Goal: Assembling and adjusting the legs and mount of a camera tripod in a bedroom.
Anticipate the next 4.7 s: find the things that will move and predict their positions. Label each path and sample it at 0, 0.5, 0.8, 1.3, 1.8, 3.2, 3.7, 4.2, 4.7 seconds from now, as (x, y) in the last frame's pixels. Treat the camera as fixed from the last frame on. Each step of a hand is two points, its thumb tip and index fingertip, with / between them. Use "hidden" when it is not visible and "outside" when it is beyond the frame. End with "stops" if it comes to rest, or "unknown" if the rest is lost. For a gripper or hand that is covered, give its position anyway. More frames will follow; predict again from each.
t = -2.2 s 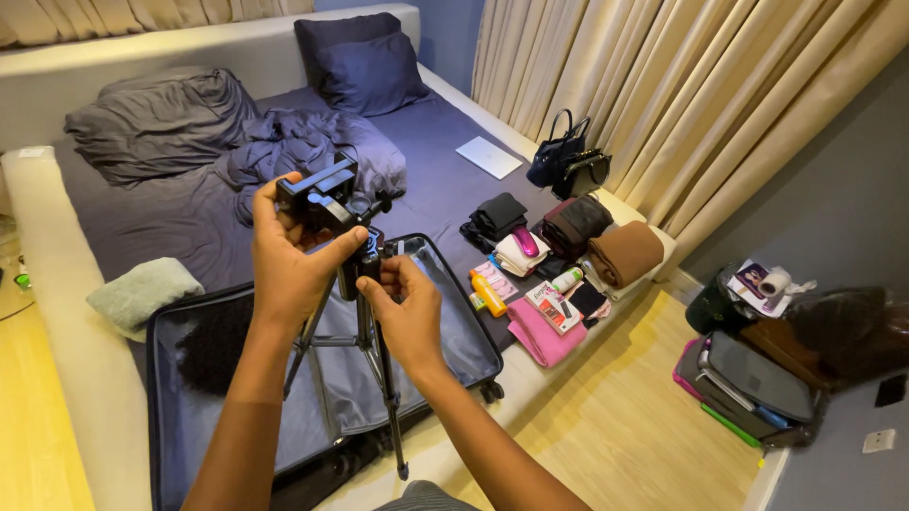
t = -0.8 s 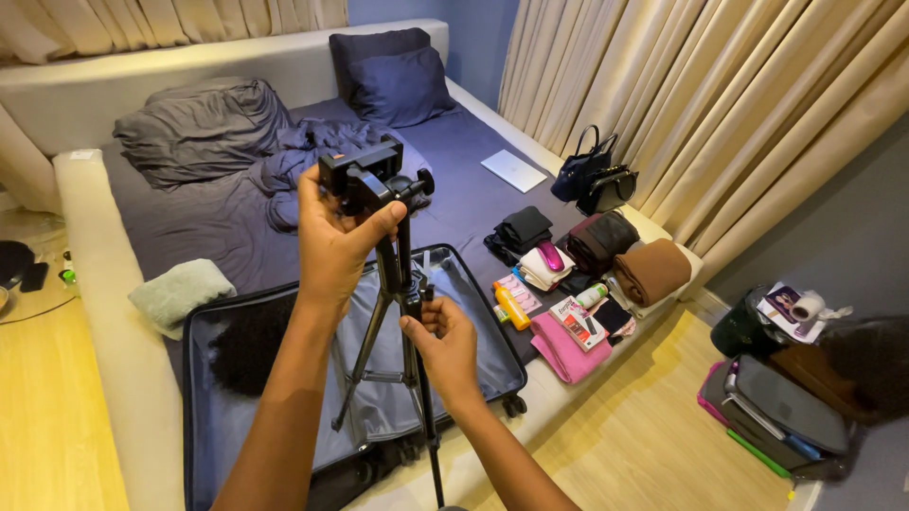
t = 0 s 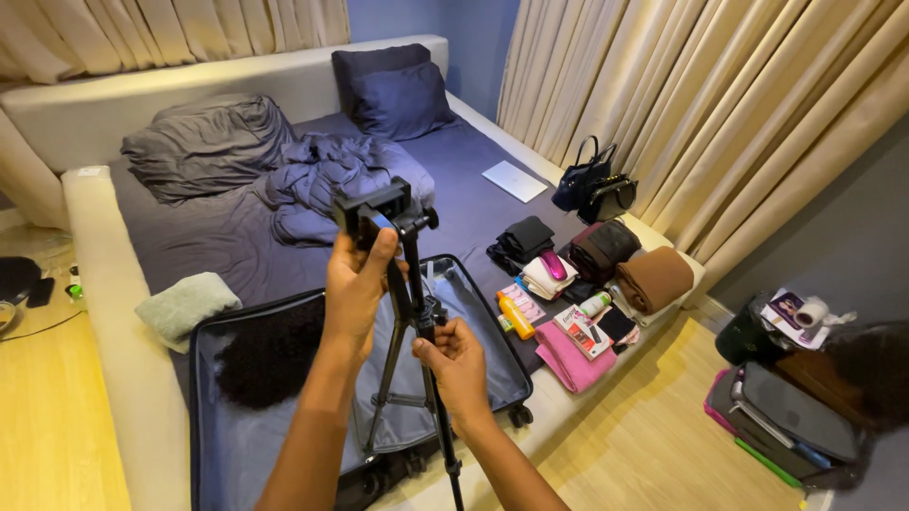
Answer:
black camera tripod: (412, 315) (410, 325) (404, 330) (412, 333) (416, 331) (427, 339) stops
left hand: (394, 235)/(386, 226) (376, 248)/(383, 244) (376, 245)/(384, 243) (387, 260)/(391, 257) (383, 271)/(394, 274) (386, 308)/(393, 294) (399, 314)/(390, 295) (408, 314)/(388, 312) (400, 328)/(409, 299)
right hand: (417, 340)/(433, 341) (415, 345)/(427, 344) (407, 350)/(420, 352) (416, 344)/(427, 343) (417, 343)/(428, 340) (430, 333)/(439, 330) (439, 335)/(446, 332) stops

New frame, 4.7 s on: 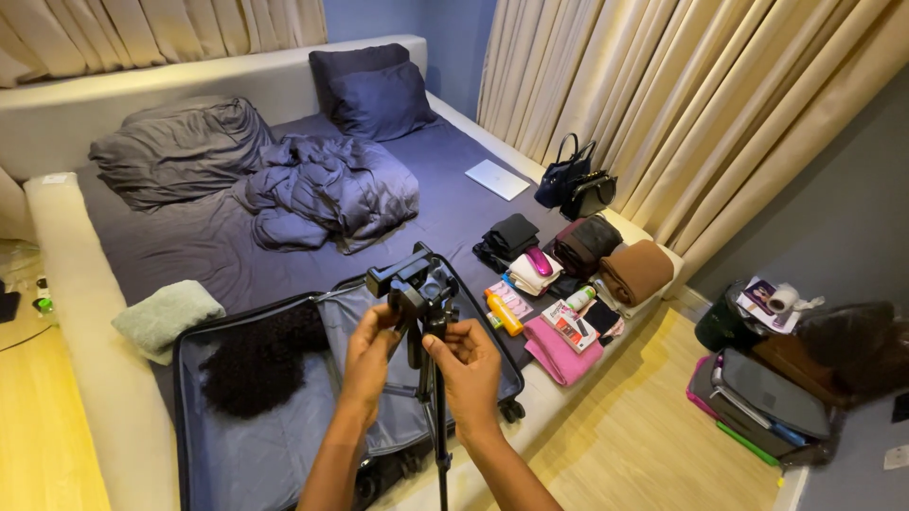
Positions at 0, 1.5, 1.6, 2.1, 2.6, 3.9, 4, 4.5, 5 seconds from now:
left hand: (389, 333)/(397, 304) (407, 324)/(415, 315) (406, 325)/(415, 318) (411, 326)/(421, 319) (404, 319)/(412, 311) (391, 306)/(408, 293) (390, 306)/(407, 295) (399, 308)/(415, 296) (404, 311)/(417, 305)
right hand: (428, 337)/(440, 335) (463, 314)/(461, 323) (466, 309)/(461, 331) (461, 321)/(463, 311) (455, 311)/(461, 304) (445, 305)/(447, 319) (440, 316)/(451, 303) (448, 321)/(462, 319) (457, 318)/(461, 337)

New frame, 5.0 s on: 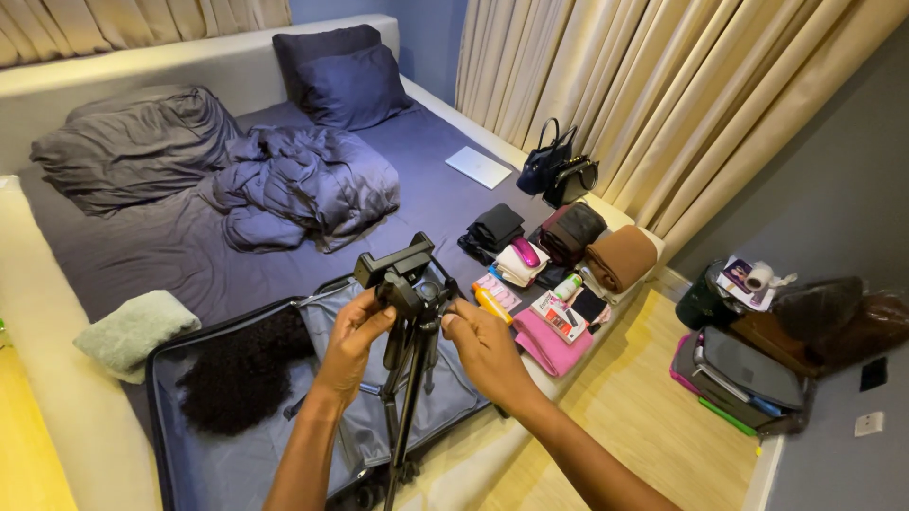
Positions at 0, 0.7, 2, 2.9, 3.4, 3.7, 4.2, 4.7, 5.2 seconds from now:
black camera tripod: (415, 341) (414, 343) (458, 347) (574, 342) (723, 435) (786, 492) outside outside outside
left hand: (393, 312)/(406, 304) (396, 315)/(410, 302) (444, 310)/(459, 297) (557, 375)/(558, 323) (703, 440)/(716, 395) (754, 482)/(789, 458) outside outside outside
right hand: (449, 317)/(454, 336) (454, 314)/(456, 340) (475, 345)/(471, 314) (583, 353)/(601, 343) (727, 451)/(743, 444) outside outside outside outside

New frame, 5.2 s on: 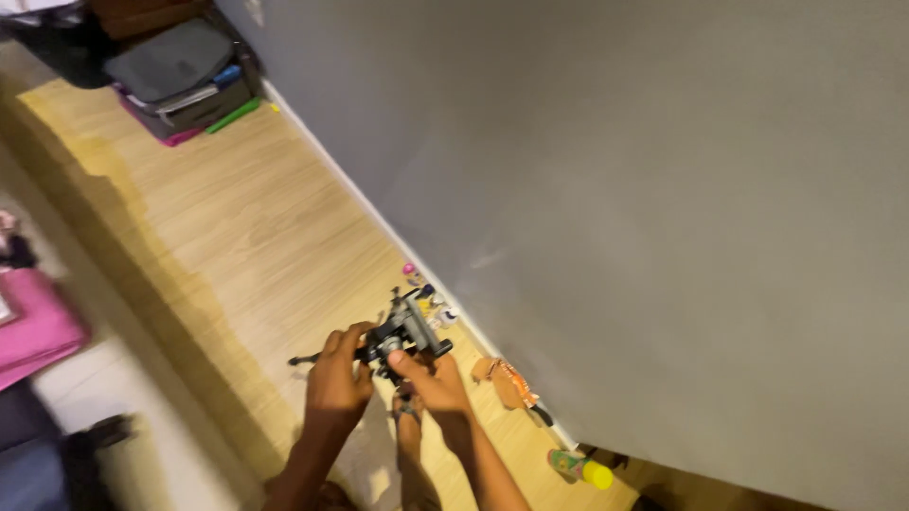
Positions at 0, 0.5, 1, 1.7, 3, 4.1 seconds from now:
black camera tripod: (386, 349) (415, 355) (420, 356) (438, 309) (422, 284) (420, 276)
left hand: (365, 366)/(374, 323) (406, 368)/(402, 327) (417, 369)/(411, 336) (438, 322)/(427, 305) (421, 298)/(413, 276) (414, 296)/(411, 271)
right hand: (396, 356)/(392, 353) (423, 365)/(417, 349) (431, 363)/(429, 358) (444, 317)/(445, 309) (427, 288)/(424, 282) (426, 273)/(430, 278)

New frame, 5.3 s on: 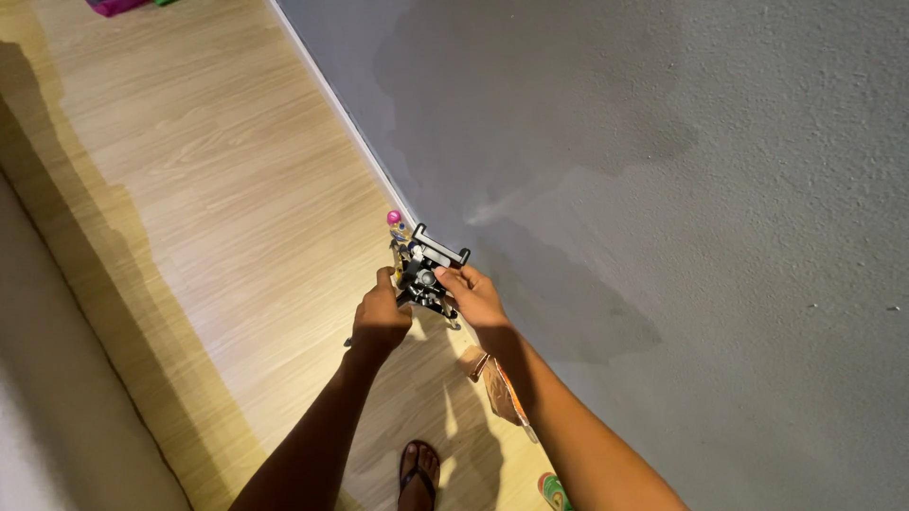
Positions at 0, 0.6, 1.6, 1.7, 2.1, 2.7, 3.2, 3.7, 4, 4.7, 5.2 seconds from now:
black camera tripod: (420, 284) (420, 279) (394, 294) (394, 294) (394, 294) (394, 294) hidden hidden hidden hidden hidden
left hand: (406, 305)/(393, 271) (411, 306)/(394, 255) (355, 278)/(338, 240) (303, 289)/(301, 258) outside outside outside outside outside outside outside
right hand: (437, 274)/(435, 274) (441, 269)/(441, 260) (463, 254)/(477, 235) (432, 254)/(437, 235) (50, 487)/(39, 484) outside outside outside outside outside unknown

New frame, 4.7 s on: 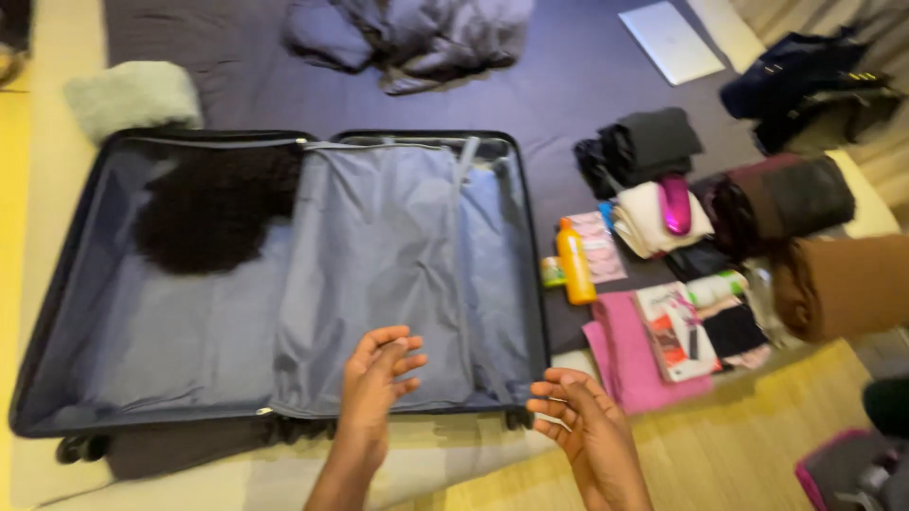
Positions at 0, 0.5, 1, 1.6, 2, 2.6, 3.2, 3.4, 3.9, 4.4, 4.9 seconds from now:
black curly wig: (210, 209) (210, 209) (210, 209) (224, 207) (220, 213) (109, 159) outside outside outside hidden outside
left hand: (400, 342)/(407, 332) (207, 332)/(212, 324) (240, 256)/(238, 249) (287, 199)/(272, 142) (251, 175)/(238, 169) outside outside outside outside unknown
right hand: (570, 383)/(552, 376) (362, 266)/(350, 272) (296, 199)/(296, 207) (307, 174)/(305, 185) (297, 174)/(288, 189) (178, 77)/(173, 93) unknown

